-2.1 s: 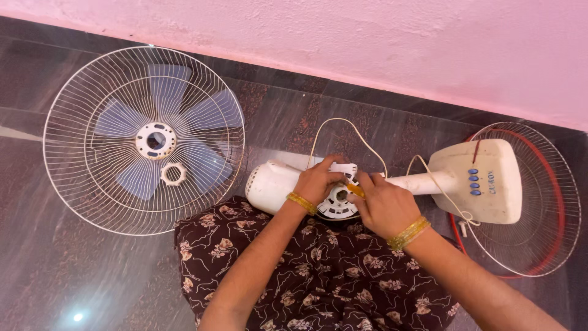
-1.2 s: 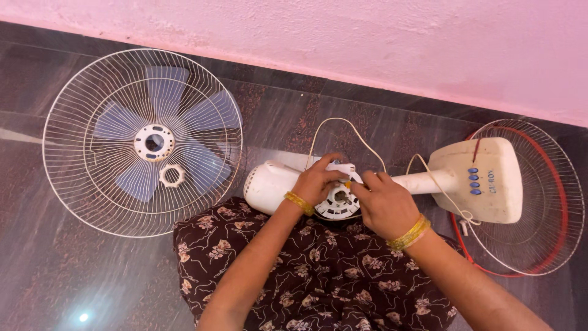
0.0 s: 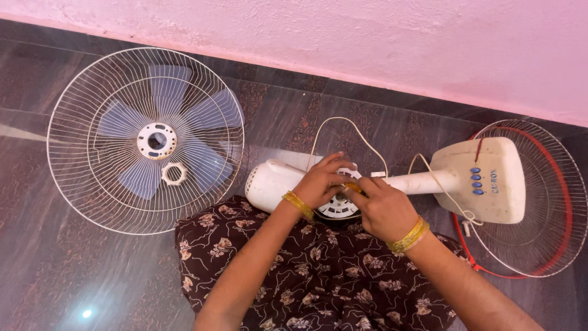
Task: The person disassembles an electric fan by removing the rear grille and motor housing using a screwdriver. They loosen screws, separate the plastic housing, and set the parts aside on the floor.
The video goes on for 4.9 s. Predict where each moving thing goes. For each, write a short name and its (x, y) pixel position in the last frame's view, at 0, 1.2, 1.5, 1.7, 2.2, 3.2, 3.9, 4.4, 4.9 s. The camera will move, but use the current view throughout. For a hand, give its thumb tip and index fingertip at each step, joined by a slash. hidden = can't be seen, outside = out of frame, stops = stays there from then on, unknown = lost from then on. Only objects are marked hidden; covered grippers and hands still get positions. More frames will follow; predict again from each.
yellow screwdriver: (353, 188) (358, 189) (353, 188) (354, 188) (377, 181) (379, 175) (381, 184) (344, 200) (341, 201)
white fan body with motor and base: (419, 184) (421, 185) (419, 185) (421, 185) (423, 186) (431, 177) (431, 177) (421, 182) (417, 184)
left hand: (343, 191)/(355, 183) (346, 187)/(353, 183) (346, 196)/(353, 173) (343, 189)/(355, 183) (330, 185)/(343, 182) (302, 141)/(302, 141) (315, 150)/(319, 139) (324, 206)/(330, 179) (325, 205)/(328, 178)
right hand: (364, 205)/(347, 189) (366, 207)/(346, 185) (365, 205)/(351, 190) (360, 204)/(352, 194) (394, 182)/(390, 174) (398, 179)/(395, 172) (391, 191)/(387, 181) (350, 212)/(349, 199) (349, 216)/(343, 202)

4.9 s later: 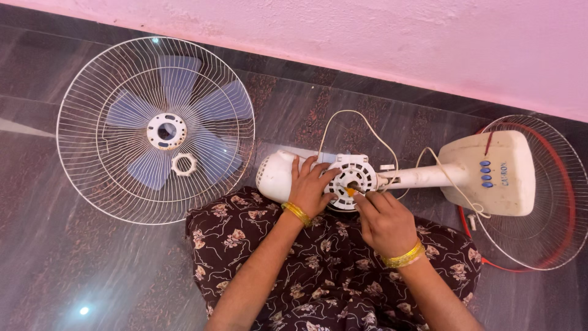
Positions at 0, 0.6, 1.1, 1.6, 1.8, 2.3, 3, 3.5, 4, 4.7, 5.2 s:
yellow screwdriver: (353, 192) (355, 195) (355, 196) (345, 196) (345, 196) (340, 202) (420, 190) (419, 163) (408, 164) (385, 221) (368, 211)
white fan body with motor and base: (428, 177) (429, 176) (428, 176) (428, 176) (427, 176) (419, 181) (436, 187) (443, 186) (442, 174) (433, 170) (428, 171)
left hand: (334, 197)/(338, 170) (335, 197)/(339, 170) (335, 197)/(339, 170) (334, 196)/(339, 169) (334, 197)/(338, 169) (325, 190)/(338, 179) (333, 184)/(336, 159) (344, 196)/(362, 164) (350, 187)/(347, 174) (348, 178)/(352, 152) (344, 175)/(345, 157)
right hand: (361, 207)/(356, 193) (367, 217)/(355, 197) (370, 218)/(358, 198) (350, 221)/(344, 200) (353, 215)/(346, 193) (346, 220)/(340, 204) (405, 196)/(422, 180) (403, 177)/(415, 161) (401, 162)/(403, 155) (394, 232)/(390, 216) (377, 224)/(370, 210)

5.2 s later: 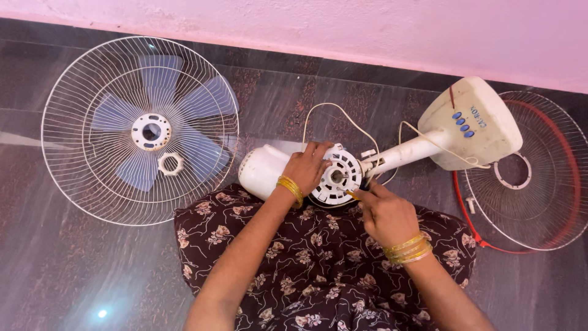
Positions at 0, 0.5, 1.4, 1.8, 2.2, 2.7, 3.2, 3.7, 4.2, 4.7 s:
yellow screwdriver: (354, 194) (354, 195) (347, 191) (346, 189) (345, 189) (346, 189) (343, 189) (349, 191) (341, 189) (341, 193)
white fan body with motor and base: (412, 151) (410, 150) (406, 150) (405, 148) stops
left hand: (330, 162)/(329, 144) (329, 161)/(329, 144) (328, 162)/(329, 144) (327, 161)/(328, 145) (327, 162)/(328, 144) (319, 175)/(328, 148) (336, 200)/(337, 182) (337, 192)/(338, 188) stops
right hand: (363, 206)/(355, 193) (359, 200)/(357, 192) (361, 203)/(356, 194) (363, 210)/(351, 189) (356, 202)/(357, 198) (361, 201)/(356, 195) (351, 203)/(350, 196) (353, 201)/(359, 192) (353, 203)/(342, 189) (360, 208)/(343, 191)

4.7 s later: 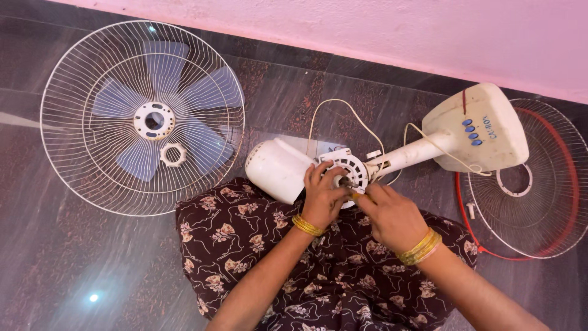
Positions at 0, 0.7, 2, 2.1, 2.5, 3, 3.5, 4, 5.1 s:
yellow screwdriver: (355, 196) (360, 195) (355, 194) (358, 195) (358, 194) (355, 191) (355, 193) (362, 199) (361, 146)
right hand: (372, 213)/(356, 194) (365, 206)/(371, 197) (361, 209)/(355, 189) (362, 205)/(367, 193) (359, 205)/(358, 178) (368, 206)/(350, 186) (364, 209)/(352, 189) (358, 206)/(361, 190) (355, 176)/(355, 153)

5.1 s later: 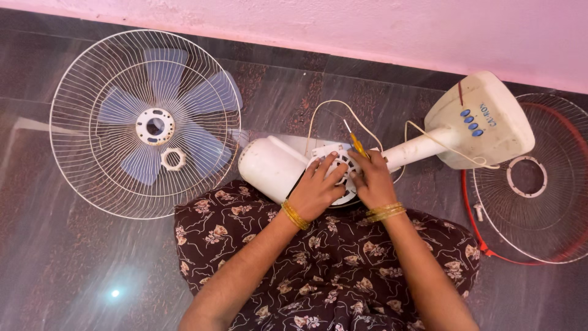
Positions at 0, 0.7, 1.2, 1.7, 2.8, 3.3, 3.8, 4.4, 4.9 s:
yellow screwdriver: (357, 144) (358, 142) (355, 143) (356, 145) (385, 154) (366, 202) (341, 191) (342, 186) (333, 187)
left hand: (337, 191)/(337, 190) (339, 192)/(344, 188) (348, 199)/(366, 191) (296, 118)/(295, 119) (328, 206)/(330, 151) (329, 215)/(330, 153) (332, 210)/(329, 153) stops
right hand: (352, 175)/(351, 151) (352, 174)/(350, 150) (351, 176)/(349, 152) (350, 175)/(350, 151) (384, 175)/(378, 163) (368, 208)/(362, 192) (348, 197)/(342, 187) (341, 189)/(343, 184) (336, 188)/(335, 185)

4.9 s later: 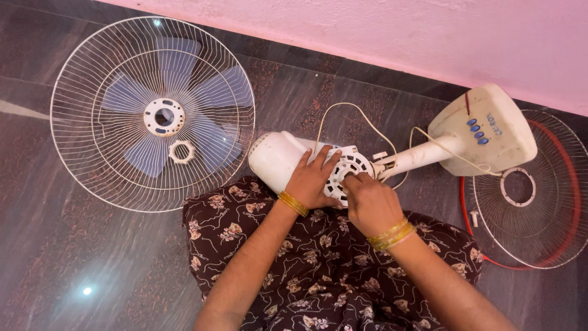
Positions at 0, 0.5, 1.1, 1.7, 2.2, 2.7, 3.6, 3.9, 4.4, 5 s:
yellow screwdriver: (345, 187) hidden hidden (343, 181) (352, 193) (350, 198) (352, 196) (349, 203) (352, 197) (353, 199)
left hand: (338, 207)/(339, 149) (337, 209)/(339, 152) (336, 210)/(339, 154) (334, 186)/(344, 161) (335, 201)/(355, 164) (333, 203)/(356, 166) (340, 205)/(342, 185) (338, 201)/(343, 186) stops
right hand: (348, 187)/(347, 185) (350, 194)/(351, 189) (351, 203)/(345, 199) (357, 192)/(348, 187) (368, 204)/(356, 197) (361, 215)/(354, 207) (362, 214)/(351, 196) (365, 223)/(347, 208) (359, 207)/(355, 189) (361, 217)/(340, 196)

